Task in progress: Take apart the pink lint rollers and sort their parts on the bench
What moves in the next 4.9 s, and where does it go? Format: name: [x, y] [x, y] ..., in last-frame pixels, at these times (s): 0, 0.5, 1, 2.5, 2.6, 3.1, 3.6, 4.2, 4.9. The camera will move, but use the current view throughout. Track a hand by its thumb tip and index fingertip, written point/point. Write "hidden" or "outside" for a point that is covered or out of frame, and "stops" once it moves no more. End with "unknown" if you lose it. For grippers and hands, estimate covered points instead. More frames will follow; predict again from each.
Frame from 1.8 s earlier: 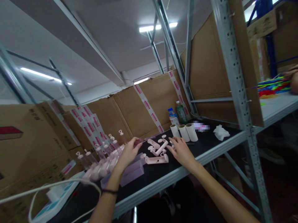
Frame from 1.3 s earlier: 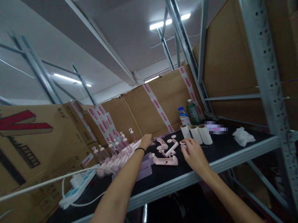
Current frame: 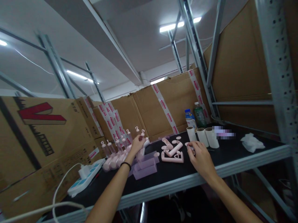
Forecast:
white lint roll: hidden [144, 138] [100, 170] [128, 190] [129, 190] [157, 208] [168, 207] [159, 210] [158, 188]
translucent purple roller cover: hidden [144, 138] [168, 164] [145, 152] stops
pink roller frame: hidden [139, 137] [91, 172] [143, 173] [144, 173] [178, 190] hidden hidden [175, 207]
clear purple roller handle: [141, 139] [130, 132] [72, 180] [145, 181] [144, 184] hidden hidden hidden hidden
pink heart-loop handle cap: [143, 133] [118, 129] [55, 187] [173, 163] [170, 167] hidden hidden hidden hidden
left hand: [145, 136]/[143, 135] [125, 128]/[128, 128] [74, 173]/[72, 178] [136, 182]/[135, 176] [139, 184]/[136, 179] [163, 205]/[159, 190] [175, 208]/[168, 189] [177, 215]/[167, 192] [161, 174]/[161, 175]
right hand: [189, 147]/[187, 147] [184, 146]/[183, 140] [162, 162]/[167, 150] [147, 185]/[144, 185] [149, 194]/[153, 212] [156, 187]/[161, 195] [161, 182]/[171, 196] [157, 188]/[170, 200] [163, 175]/[171, 185]

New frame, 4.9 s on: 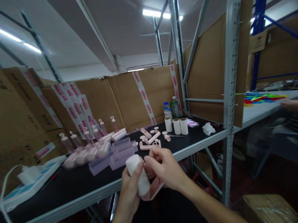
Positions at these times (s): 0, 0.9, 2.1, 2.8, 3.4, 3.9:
white lint roll: [138, 175] [121, 164] [133, 160] [133, 149] [134, 128] [150, 115]
pink roller frame: [154, 188] [153, 148] hidden hidden [146, 146] [146, 146]
left hand: [142, 161]/[141, 162] [115, 160]/[119, 157] [127, 162]/[120, 160] [126, 149]/[120, 153] [128, 121]/[130, 122] [136, 126]/[135, 126]
right hand: [145, 160]/[153, 167] [152, 144]/[155, 147] [145, 159]/[151, 150] [145, 144]/[155, 140] [142, 121]/[144, 123] [153, 113]/[155, 110]

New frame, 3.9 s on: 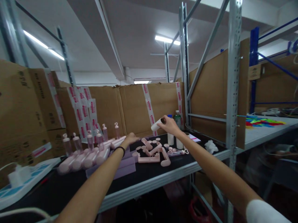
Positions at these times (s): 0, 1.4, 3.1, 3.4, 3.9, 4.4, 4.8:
white lint roll: [157, 125] [196, 144] stops
pink roller frame: [165, 156] [165, 156] [153, 135] [151, 136] [156, 139] stops
clear purple roller handle: [176, 153] hidden [126, 178] [125, 172] [141, 183] [138, 174] [141, 139]
pink heart-loop handle cap: [185, 152] hidden [147, 174] [144, 158] [149, 177] [165, 160] [164, 145]
left hand: [141, 134]/[139, 134] [152, 183]/[154, 188] [128, 176]/[126, 168] [124, 174]/[125, 170] [146, 186]/[146, 178] [134, 167]/[139, 182] [142, 141]/[141, 141]
right hand: [159, 124]/[162, 121] [177, 148]/[172, 146] [151, 135]/[153, 131] [147, 132]/[146, 140] [149, 165]/[148, 181] [170, 148]/[161, 164] [165, 146]/[164, 144]

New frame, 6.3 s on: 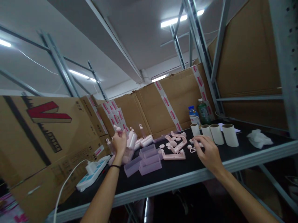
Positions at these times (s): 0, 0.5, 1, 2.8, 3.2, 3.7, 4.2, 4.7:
white lint roll: [132, 141] [134, 166] [73, 197] [166, 201] [170, 135] [169, 128] [170, 126] [168, 123]
translucent purple roller cover: [133, 141] [139, 169] [108, 183] [112, 174] stops
pink roller frame: [129, 140] [126, 158] [59, 201] hidden hidden [174, 139] hidden hidden
clear purple roller handle: [122, 134] [115, 149] [35, 202] hidden hidden [183, 142] hidden hidden
pink heart-loop handle cap: [117, 129] [102, 139] [2, 208] hidden [190, 148] stops
left hand: [125, 130]/[124, 133] [111, 142]/[115, 145] [42, 190]/[45, 193] [171, 197]/[164, 178] [177, 138]/[174, 131] [175, 128]/[173, 129] [176, 129]/[173, 126] [174, 125]/[172, 123]
right hand: [195, 142]/[192, 142] [144, 166]/[146, 156] [110, 188]/[115, 171] [159, 178]/[168, 186] [166, 126]/[171, 131] [165, 121]/[168, 123] [170, 118]/[172, 122] [171, 113]/[170, 119]

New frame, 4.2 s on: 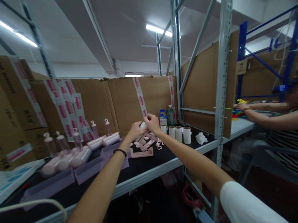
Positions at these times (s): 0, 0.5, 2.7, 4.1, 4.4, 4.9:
white lint roll: [143, 126] [143, 122] [128, 126] [135, 131] [140, 129] [156, 118]
left hand: [149, 129]/[147, 126] [148, 124]/[146, 123] [125, 118]/[127, 121] [131, 126]/[132, 128] [132, 128]/[132, 130] [152, 138]/[149, 139]
right hand: [145, 118]/[147, 122] [148, 113]/[145, 118] [133, 129]/[137, 124] [139, 131]/[143, 126] [143, 126]/[146, 127] [154, 113]/[156, 111]

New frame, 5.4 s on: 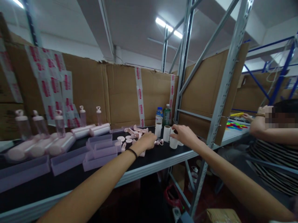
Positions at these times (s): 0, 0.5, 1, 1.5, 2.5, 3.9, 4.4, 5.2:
pink roller frame: hidden [149, 126] [145, 124] [133, 167] [119, 193] [136, 133] [138, 132] [139, 130]
clear purple roller handle: [154, 142] [143, 114] [122, 145] hidden hidden [110, 143] [131, 135] [127, 129]
pink heart-loop handle cap: [160, 142] [137, 104] [125, 137] hidden hidden [128, 135] [138, 127] [144, 124]
left hand: [158, 144]/[156, 141] [144, 112]/[143, 109] [129, 138]/[127, 139] [130, 173]/[134, 162] [130, 184]/[129, 178] [104, 146]/[95, 145] [135, 138]/[135, 135] [129, 131]/[129, 129]
right hand: [171, 135]/[173, 130] [169, 127]/[170, 125] [144, 134]/[144, 130] [142, 180]/[137, 165] [131, 200]/[129, 185] [137, 128]/[138, 129] [137, 124]/[137, 138] [142, 126]/[145, 126]

